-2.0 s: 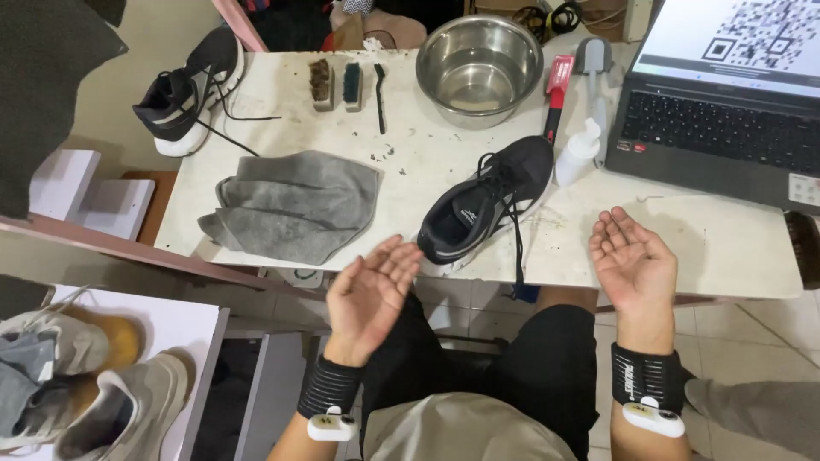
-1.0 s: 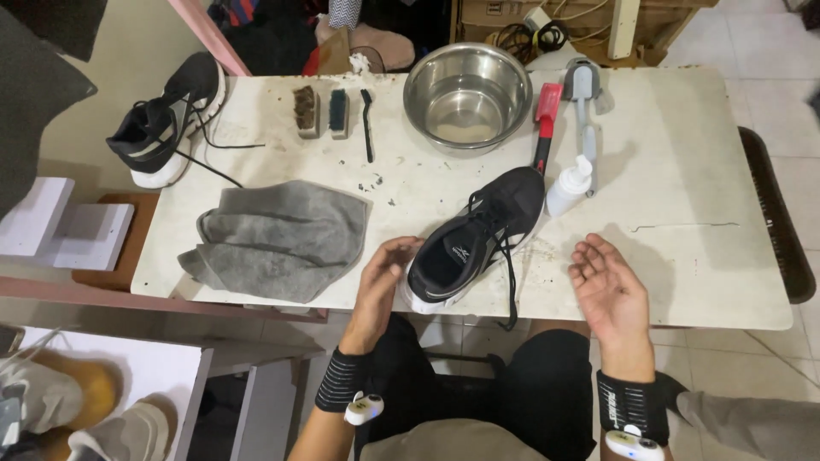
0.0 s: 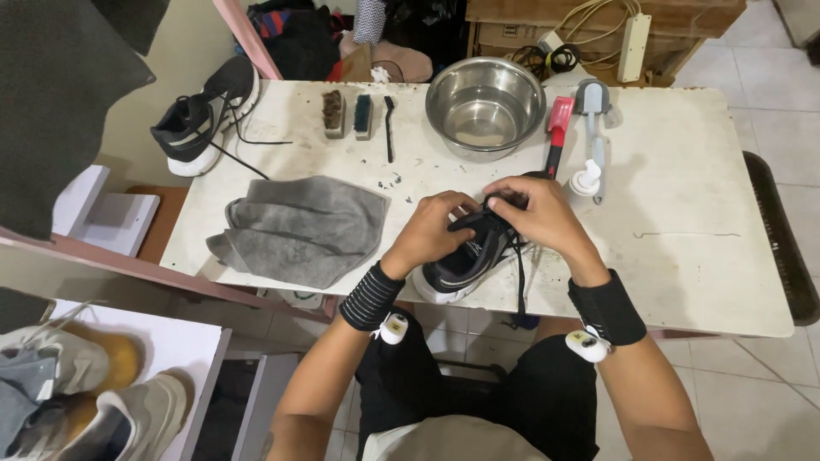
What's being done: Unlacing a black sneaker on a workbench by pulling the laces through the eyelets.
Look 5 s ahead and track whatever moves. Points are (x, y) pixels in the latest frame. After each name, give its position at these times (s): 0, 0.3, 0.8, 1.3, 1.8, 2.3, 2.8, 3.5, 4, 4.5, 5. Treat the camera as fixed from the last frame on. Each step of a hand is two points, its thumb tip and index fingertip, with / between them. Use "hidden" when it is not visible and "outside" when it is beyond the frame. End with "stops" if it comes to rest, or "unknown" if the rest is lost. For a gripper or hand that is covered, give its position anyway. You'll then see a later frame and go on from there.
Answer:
black shoelace: (497, 211) (495, 211) (495, 215) (487, 205) (496, 191) (491, 172) (484, 198) (480, 196) (513, 161) (504, 222) (515, 232)
left hand: (471, 234)/(478, 209) (467, 234)/(480, 216) (468, 238)/(480, 223) (468, 239)/(481, 223) (467, 241)/(477, 225) (466, 239)/(477, 222) (467, 242)/(476, 225) (465, 241)/(472, 228) (466, 240)/(473, 226) (463, 229)/(469, 216) (460, 225)/(476, 215)
right hand: (489, 206)/(483, 192) (487, 214)/(479, 197) (485, 207)/(480, 204) (482, 217)/(475, 197) (495, 172)/(498, 173) (482, 211)/(519, 122) (479, 216)/(486, 221) (483, 192)/(486, 195) (551, 131)/(546, 128) (511, 227)/(503, 214) (523, 229)/(517, 224)

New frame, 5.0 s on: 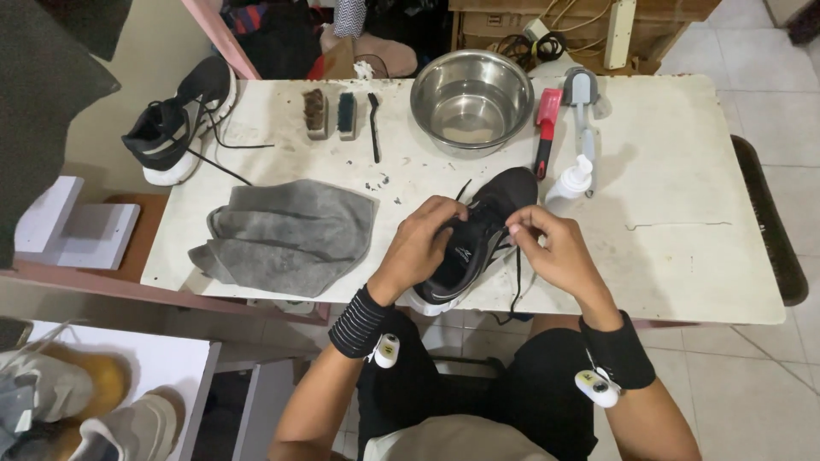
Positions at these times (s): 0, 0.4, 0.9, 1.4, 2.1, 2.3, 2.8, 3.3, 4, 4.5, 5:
black shoelace: (507, 233) (499, 241) (502, 234) (494, 234) (491, 236) (494, 234) (494, 237) (500, 234) (508, 238) stops
left hand: (450, 229)/(466, 218) (458, 240)/(472, 227) (469, 259)/(471, 237) (471, 262)/(466, 233) (474, 262)/(467, 228) (474, 265)/(465, 227) (478, 271)/(466, 222) stops
right hand: (515, 229)/(509, 225) (502, 246)/(495, 236) (510, 224)/(498, 224) (500, 236)/(487, 225) (491, 234)/(486, 229) (497, 232)/(493, 224) (494, 238)/(499, 238) (509, 227)/(503, 226) (517, 242)/(518, 227) (515, 249)/(513, 249) (506, 251)/(508, 236)

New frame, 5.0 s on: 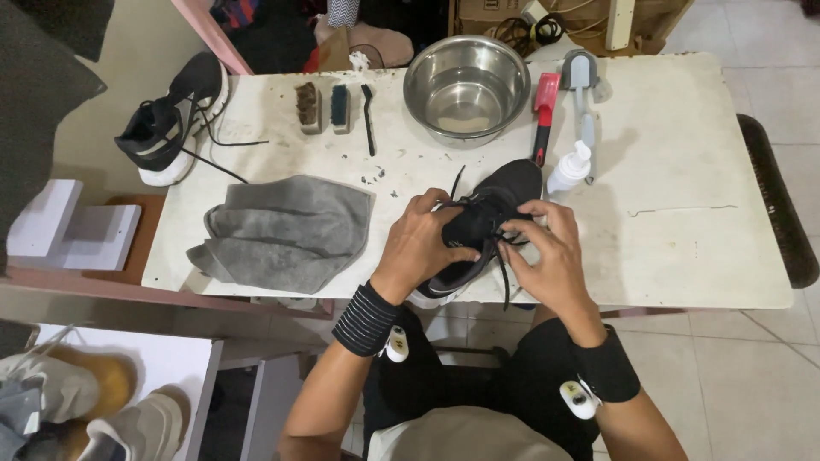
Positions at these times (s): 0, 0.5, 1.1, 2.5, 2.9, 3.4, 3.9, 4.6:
black shoelace: (505, 230) (545, 237) (508, 236) (479, 184) (545, 179) (490, 217) (476, 210) (480, 208)
left hand: (475, 262)/(460, 213) (475, 262)/(459, 213) (475, 261)/(459, 212) (467, 259)/(455, 228) (469, 254)/(454, 230) (464, 257)/(458, 220) (465, 258)/(459, 217) (466, 244)/(463, 220)
right hand: (503, 242)/(504, 227) (600, 249)/(599, 247) (518, 240)/(515, 242) (484, 177)/(478, 186) (600, 181)/(567, 177) (502, 210)/(495, 204) (473, 210)/(477, 208) (480, 198)/(484, 210)

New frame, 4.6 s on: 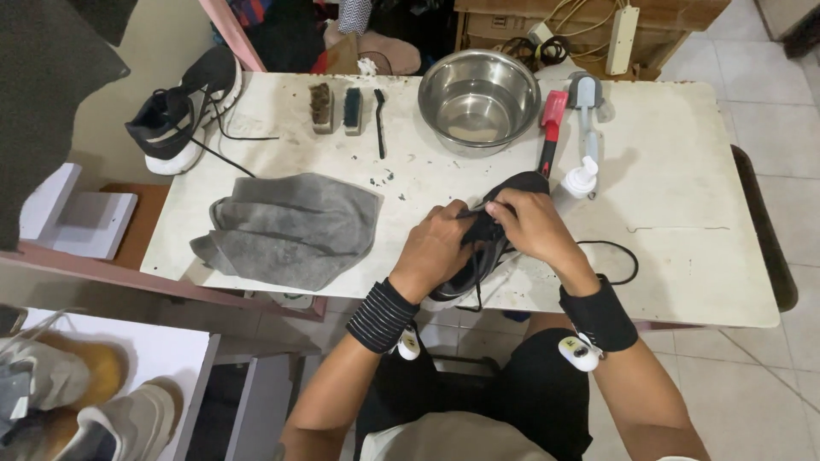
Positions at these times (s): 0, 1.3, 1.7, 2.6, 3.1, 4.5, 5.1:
black shoelace: (491, 215) (488, 219) (490, 212) (486, 219) (489, 210) (508, 182) (507, 217)
left hand: (476, 249)/(474, 226) (466, 248)/(478, 234) (459, 249)/(473, 235) stops
right hand: (492, 205)/(494, 217) (490, 222)/(490, 217) (494, 209)/(491, 208) (490, 223)/(494, 213) (488, 202)/(492, 198) (514, 158)/(512, 153) (487, 219)/(491, 198)

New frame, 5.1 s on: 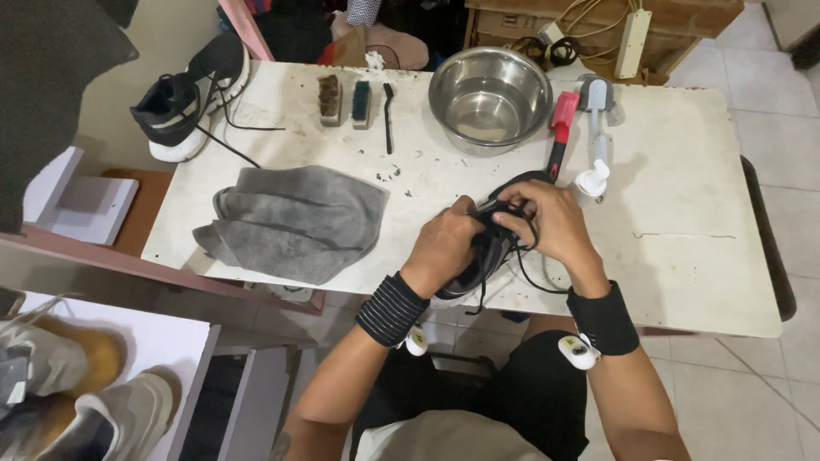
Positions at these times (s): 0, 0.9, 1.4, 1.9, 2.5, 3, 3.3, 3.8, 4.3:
black shoelace: (515, 218) (520, 216) (535, 200) (533, 173) (520, 155) (512, 224) stops
left hand: (464, 248)/(479, 236) (465, 249)/(479, 236) (468, 247)/(479, 235) (466, 243)/(475, 237) (486, 242)/(472, 239) (490, 235)/(476, 239) (486, 234)/(478, 236) (483, 237)/(479, 237) (477, 239)/(479, 236)
right hand: (495, 219)/(500, 198) (494, 210)/(490, 202) (513, 165)/(510, 166) (534, 121)/(534, 123) (503, 111)/(509, 100) (510, 253)/(519, 210) (525, 230)/(519, 224) (521, 218)/(521, 219) (517, 219)/(515, 219)

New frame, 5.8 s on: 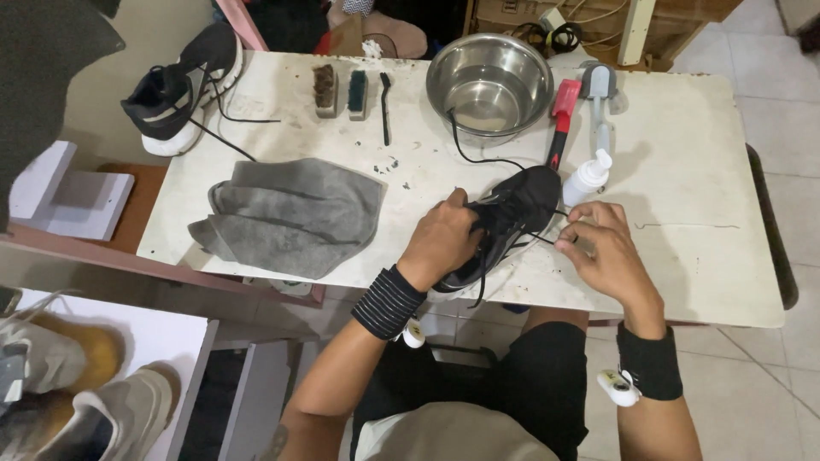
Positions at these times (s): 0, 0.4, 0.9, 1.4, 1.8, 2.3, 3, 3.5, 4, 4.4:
black shoelace: (538, 232) (520, 227) (569, 237) (523, 230) (565, 230) (510, 206) (513, 197) (511, 202) (523, 201) (551, 201)
right hand: (561, 245)/(565, 245) (516, 233)/(524, 223) (621, 250)/(621, 252) (519, 229)/(521, 223) (602, 242)/(603, 243) (507, 209)/(510, 203) (512, 194)/(511, 188) (509, 202)/(515, 208) (525, 195)/(517, 204) (571, 192)/(548, 198)

